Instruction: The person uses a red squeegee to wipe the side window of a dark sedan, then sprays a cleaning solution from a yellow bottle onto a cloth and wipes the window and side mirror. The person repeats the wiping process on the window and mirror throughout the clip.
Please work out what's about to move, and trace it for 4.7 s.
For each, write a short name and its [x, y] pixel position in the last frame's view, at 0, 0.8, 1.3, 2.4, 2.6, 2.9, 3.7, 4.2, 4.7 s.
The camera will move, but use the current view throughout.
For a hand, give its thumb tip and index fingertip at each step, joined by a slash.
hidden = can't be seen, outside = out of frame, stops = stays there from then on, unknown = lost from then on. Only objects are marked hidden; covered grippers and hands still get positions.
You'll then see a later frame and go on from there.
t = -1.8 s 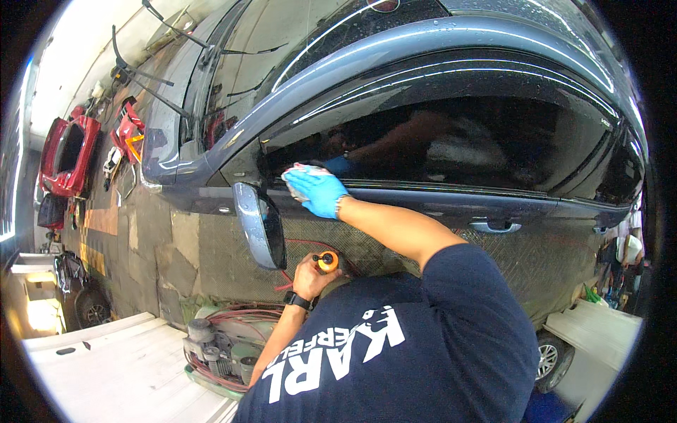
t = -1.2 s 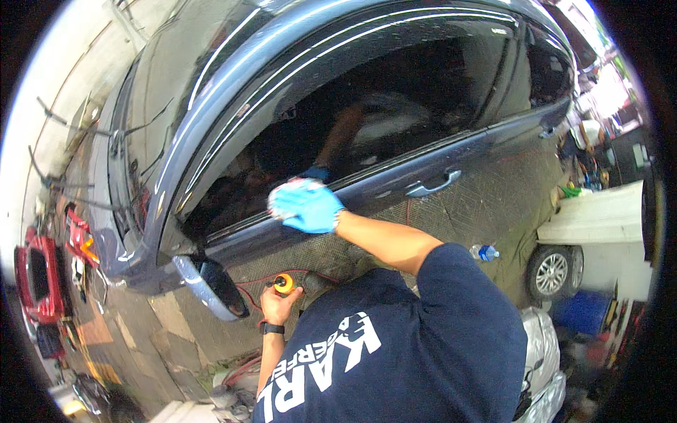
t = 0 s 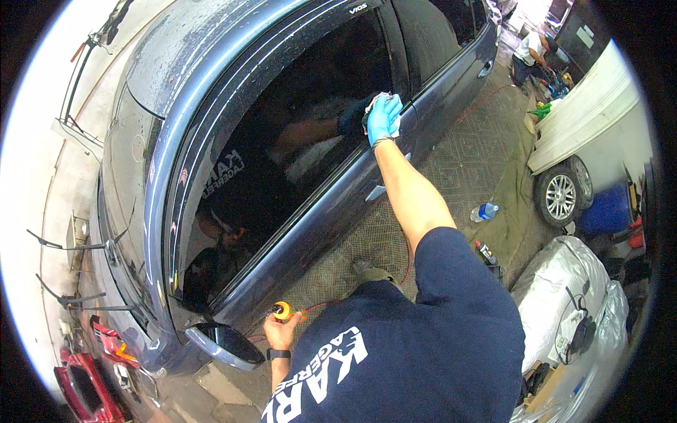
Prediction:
yellow squeeze bottle with black cap: [282, 311] [288, 305] [291, 297] [287, 330] [291, 336] [286, 333] [285, 331] [290, 348] [290, 338]
pink and white cloth: [381, 112] [369, 74] [367, 41] [203, 263] [201, 292] [207, 261] [295, 136] [201, 291] [232, 280]
left hand: [298, 318]/[288, 318] [304, 307]/[293, 307] [308, 298]/[297, 300] [302, 331]/[295, 331] [305, 338]/[298, 337] [299, 333]/[293, 334] [299, 331]/[291, 332] [303, 349]/[297, 351] [304, 339]/[297, 341]
right hand: [360, 108]/[372, 102] [352, 87]/[369, 62] [343, 54]/[358, 30] [202, 285]/[192, 274] [201, 310]/[189, 303] [209, 276]/[198, 267] [276, 148]/[287, 119] [197, 306]/[191, 300] [238, 295]/[222, 286]

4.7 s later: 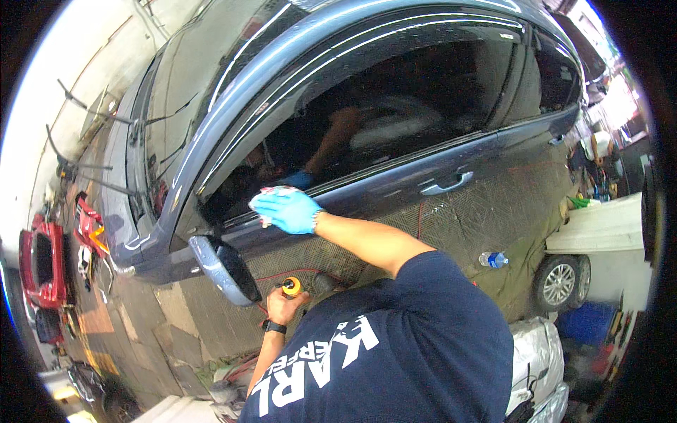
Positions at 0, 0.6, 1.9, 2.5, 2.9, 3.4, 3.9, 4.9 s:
yellow squeeze bottle with black cap: [292, 288] [311, 269] [314, 253] [293, 275] [289, 284] [298, 279] [300, 270] [304, 259]
pink and white cloth: [271, 204] [470, 122] [500, 52] [277, 153] [228, 199] [461, 73] [364, 128] [491, 104]
left hand: [306, 294]/[296, 293] [326, 279]/[314, 275] [328, 264]/[317, 260] [308, 283]/[299, 280] [302, 292]/[296, 288] [313, 286]/[302, 285] [316, 277]/[305, 275] [321, 267]/[309, 264]
right hand: [269, 221]/[257, 205] [462, 120]/[476, 112] [481, 38]/[493, 42] [238, 175]/[240, 149] [225, 219]/[214, 203] [447, 74]/[464, 56] [342, 129]/[362, 109] [468, 103]/[490, 96]

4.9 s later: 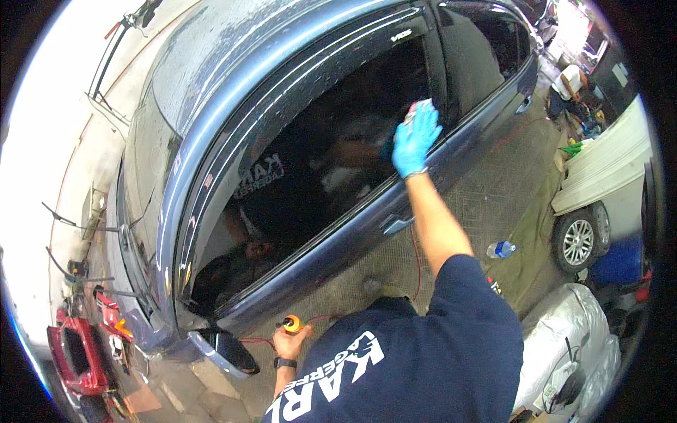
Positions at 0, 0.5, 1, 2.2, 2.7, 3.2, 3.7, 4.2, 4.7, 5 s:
yellow squeeze bottle with black cap: [292, 325] [295, 314] [297, 325] [305, 357] [284, 391] [266, 405] [264, 392] [266, 387] [276, 396] [273, 395]
pink and white cloth: [419, 115] [410, 64] [298, 283] [297, 326] [230, 338] [243, 337] [226, 336] [226, 326] [235, 325] [246, 333]
left hand: [308, 329]/[299, 328] [312, 317]/[300, 317] [311, 325]/[296, 324] [311, 354]/[301, 357] [295, 388]/[289, 389] [275, 401]/[272, 404] [276, 388]/[268, 389] [279, 387]/[271, 389] [286, 393]/[277, 395] [282, 393]/[274, 393]
right hand: [394, 126]/[415, 107] [406, 69]/[401, 63] [302, 257]/[286, 264] [290, 308]/[282, 321] [236, 346]/[224, 332] [244, 342]/[238, 328] [227, 345]/[217, 332] [221, 329]/[214, 325] [225, 329]/[224, 322] [231, 329]/[225, 319]

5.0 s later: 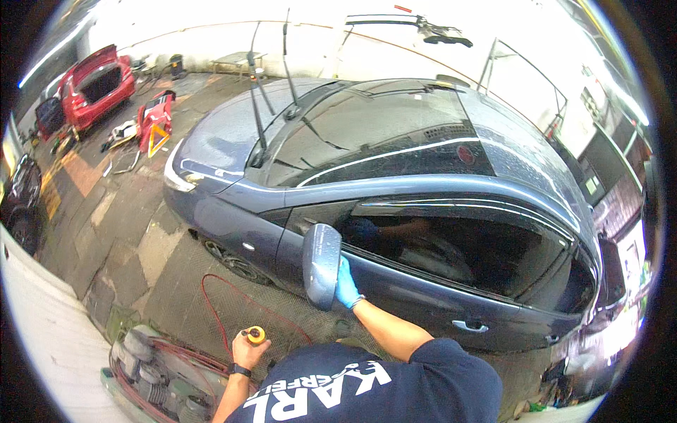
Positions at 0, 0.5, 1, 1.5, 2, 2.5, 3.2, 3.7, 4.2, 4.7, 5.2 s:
yellow squeeze bottle with black cap: [256, 335] [260, 338] [260, 345] [258, 348] [262, 346] [257, 347] [259, 339] [265, 343] [262, 346] stops
pink and white cloth: [333, 277] [329, 299] [326, 319] [328, 319] [326, 314] hidden hidden hidden [330, 317] hidden hidden
left hand: [268, 343]/[258, 335] [271, 345]/[260, 335] [271, 352]/[261, 341] [269, 356]/[260, 347] [273, 355]/[262, 345] [269, 357]/[257, 347] [271, 348]/[258, 341] [275, 349]/[260, 348] [274, 353]/[259, 351] stops
right hand: [327, 263]/[325, 252] [329, 262]/[332, 250] [330, 313]/[325, 298] [331, 315]/[326, 300] [327, 307]/[324, 298] [330, 264]/[326, 252] [329, 290]/[323, 276] [332, 265]/[328, 255] [333, 309]/[328, 300] [329, 289]/[324, 279] [332, 278]/[329, 263]

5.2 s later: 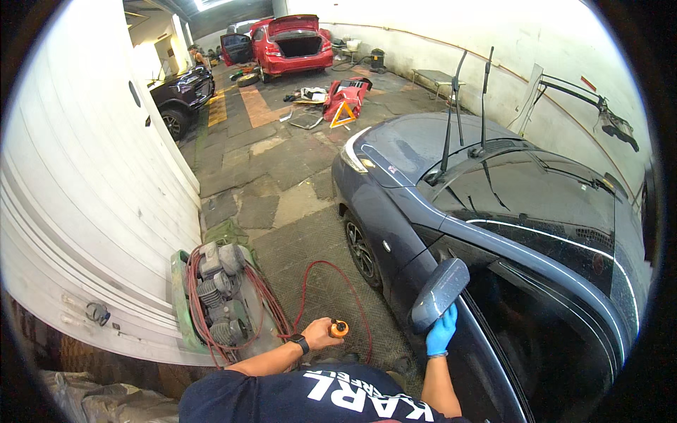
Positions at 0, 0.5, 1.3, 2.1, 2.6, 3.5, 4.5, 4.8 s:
right hand: [440, 313]/[446, 299] [436, 319]/[439, 306] [454, 294]/[458, 283] [432, 320]/[434, 311] [444, 300]/[450, 286] [445, 301]/[450, 290] [443, 304]/[448, 294] [424, 332]/[429, 317]

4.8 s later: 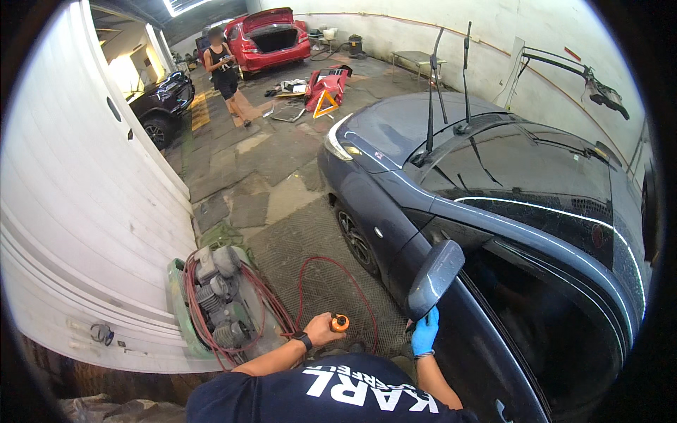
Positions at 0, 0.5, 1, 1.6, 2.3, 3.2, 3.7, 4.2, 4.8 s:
right hand: [423, 317]/[427, 301] [425, 316]/[426, 305] [432, 307]/[433, 293] [425, 314]/[427, 300] [440, 290]/[444, 276] [443, 283]/[446, 272] [419, 318]/[421, 309] [419, 316]/[420, 306] [436, 299]/[436, 286]

